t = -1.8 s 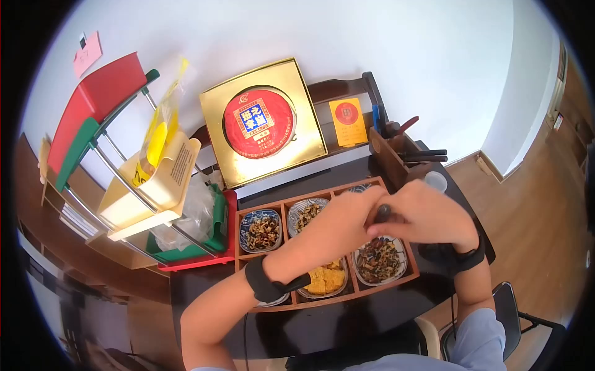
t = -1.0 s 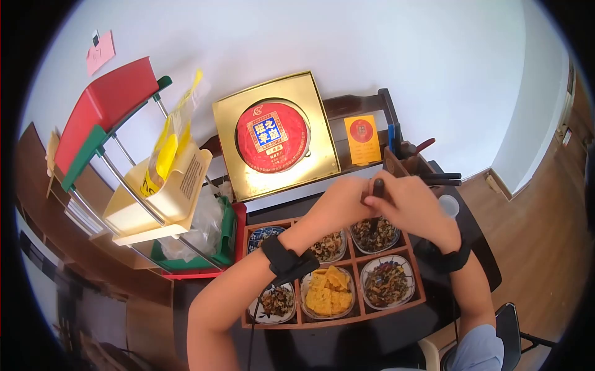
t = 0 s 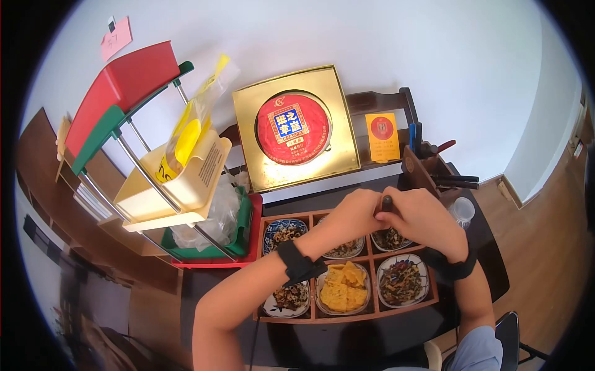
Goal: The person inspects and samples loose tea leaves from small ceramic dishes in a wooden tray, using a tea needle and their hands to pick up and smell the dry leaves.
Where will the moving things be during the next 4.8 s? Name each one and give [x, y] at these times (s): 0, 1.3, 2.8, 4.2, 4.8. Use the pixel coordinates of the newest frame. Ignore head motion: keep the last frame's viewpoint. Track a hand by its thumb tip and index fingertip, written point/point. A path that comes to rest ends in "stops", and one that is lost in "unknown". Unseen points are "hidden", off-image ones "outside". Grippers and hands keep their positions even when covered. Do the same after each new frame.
dark wooden-handled tea needle: [387, 208] [400, 201] [399, 205] [406, 211] [411, 191]
left hand: [385, 224]/[381, 211] [399, 218]/[398, 204] [398, 219]/[392, 211] [292, 225]/[291, 219] [301, 216]/[299, 210]
right hand: [379, 215]/[389, 203] [395, 210]/[403, 198] [398, 213]/[405, 200] [405, 214]/[413, 201] [412, 190]/[420, 181]

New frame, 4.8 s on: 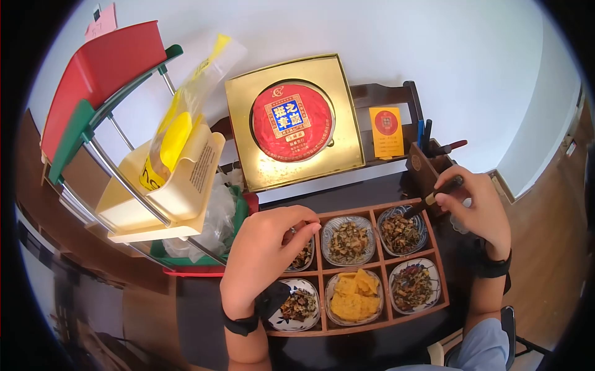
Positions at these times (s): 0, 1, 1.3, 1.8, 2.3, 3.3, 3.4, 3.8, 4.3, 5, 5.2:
dark wooden-handled tea needle: [432, 198] [409, 209] [411, 210] hidden hidden hidden hidden hidden hidden hidden hidden
left hand: [316, 228]/[313, 221] [325, 230]/[322, 223] [333, 242]/[332, 230] [338, 241]/[345, 222] [358, 217]/[356, 206] [356, 233]/[360, 218] [357, 232]/[362, 218] [357, 233]/[364, 215] [354, 238]/[364, 217] [355, 231]/[366, 208] [354, 232]/[364, 210]
right hand: [434, 197]/[442, 187] [403, 215]/[411, 209] [404, 217]/[411, 210] [331, 249]/[334, 231] [350, 231]/[356, 215] [350, 240]/[360, 232] [350, 239]/[359, 232] [352, 240]/[361, 233] [349, 243]/[358, 236] [353, 238]/[360, 232] [352, 238]/[360, 231]

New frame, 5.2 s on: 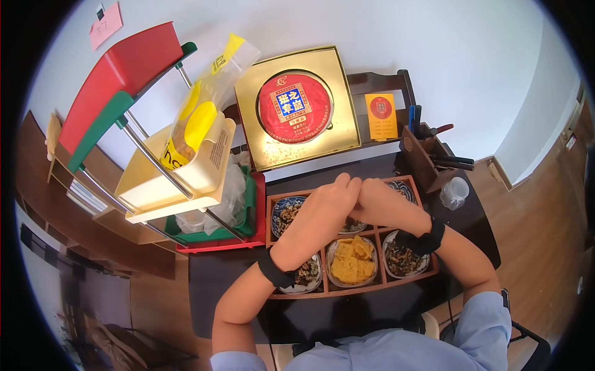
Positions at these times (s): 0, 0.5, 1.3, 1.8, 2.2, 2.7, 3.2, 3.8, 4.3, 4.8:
dark wooden-handled tea needle: hidden hidden [346, 194] [346, 191] [345, 193] [345, 193] [345, 195] [330, 193] [322, 195] [311, 156]
left hand: [350, 200]/[358, 181] [352, 196]/[357, 172] [348, 199]/[343, 185] [347, 198]/[343, 185] [347, 201]/[343, 191] [347, 203]/[341, 192] [344, 204]/[339, 194] [336, 198]/[324, 190] [326, 201]/[320, 193] [320, 162]/[316, 158]
right hand: [349, 207]/[356, 201] [344, 205]/[349, 196] [344, 209]/[344, 200] [344, 207]/[348, 201] [343, 212]/[348, 205] [344, 213]/[344, 204] [343, 213]/[343, 202] [372, 222]/[374, 220] [373, 238]/[373, 238] [369, 243]/[376, 243]

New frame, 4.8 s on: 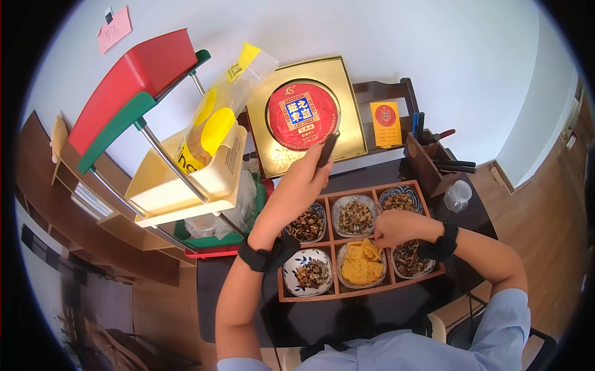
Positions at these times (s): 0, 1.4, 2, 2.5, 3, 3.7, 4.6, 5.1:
dark wooden-handled tea needle: [323, 161] hidden [308, 195] hidden hidden hidden [366, 251] [362, 239]
ribbed gray dish of tea leaves: [354, 216] [355, 214] [321, 225] [359, 268] [363, 265] stops
small dish of yellow chips: [362, 264] [369, 262] [404, 213] [355, 197] [353, 210] [354, 214] [350, 204] [350, 204]
left hand: [332, 167]/[328, 164] [333, 200]/[332, 197] [300, 208]/[289, 204] [336, 249]/[330, 245] [342, 251]/[337, 247] [340, 255]/[336, 247] [364, 260]/[367, 246] [363, 249]/[351, 242]
right hand: [378, 245]/[384, 245] [384, 242]/[386, 236] [422, 193]/[422, 188] [371, 183]/[378, 178] [366, 194]/[376, 193] [369, 194]/[374, 194] [365, 260]/[358, 240] [358, 242]/[361, 225]

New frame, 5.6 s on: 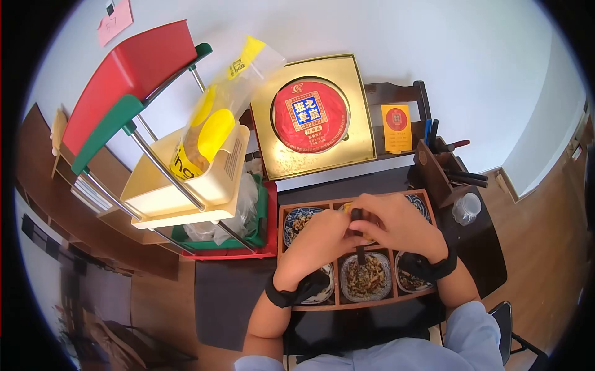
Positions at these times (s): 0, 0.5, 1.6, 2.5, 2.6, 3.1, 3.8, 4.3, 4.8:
dark wooden-handled tea needle: [359, 236] [365, 247] hidden hidden hidden hidden hidden hidden hidden
left hand: [364, 242]/[354, 232] [361, 260]/[353, 246] [370, 267]/[369, 255] [360, 270]/[372, 259] [361, 268]/[373, 258] [367, 270]/[377, 259] [363, 271]/[369, 259] [359, 272]/[371, 262] [348, 275]/[360, 264]
right hand: [353, 226]/[356, 211] [362, 254]/[367, 236] [383, 263]/[374, 255] [362, 266]/[366, 257] [365, 268]/[367, 260] [370, 266]/[371, 261] [363, 268]/[364, 260] [360, 267]/[357, 260] [354, 272]/[352, 261]

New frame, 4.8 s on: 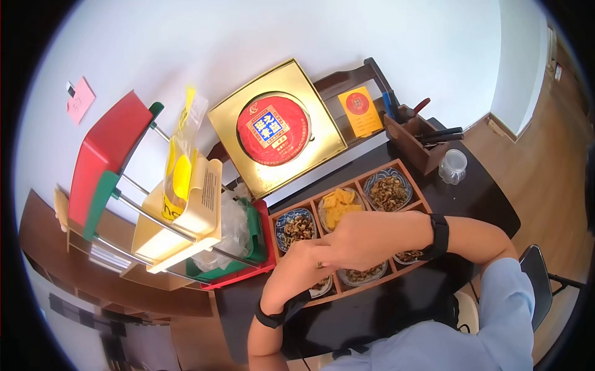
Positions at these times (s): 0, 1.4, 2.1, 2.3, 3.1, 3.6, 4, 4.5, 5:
dark wooden-handled tea needle: hidden hidden hidden hidden [365, 253] [367, 250] [364, 250] [370, 245] [351, 266]
left hand: [335, 267]/[342, 254] [314, 258]/[318, 247] [333, 276]/[349, 263] [344, 268]/[350, 259] [305, 273]/[309, 257] [283, 306]/[284, 292] [287, 310]/[288, 302] [298, 328]/[296, 321] [321, 272]/[310, 258]
right hand: [335, 263]/[329, 253] [343, 269]/[341, 256] [350, 273]/[360, 257] [355, 275]/[361, 259] [360, 266]/[362, 255] [362, 264]/[365, 252] [360, 263]/[364, 252] [365, 260]/[366, 251] [352, 277]/[349, 263]

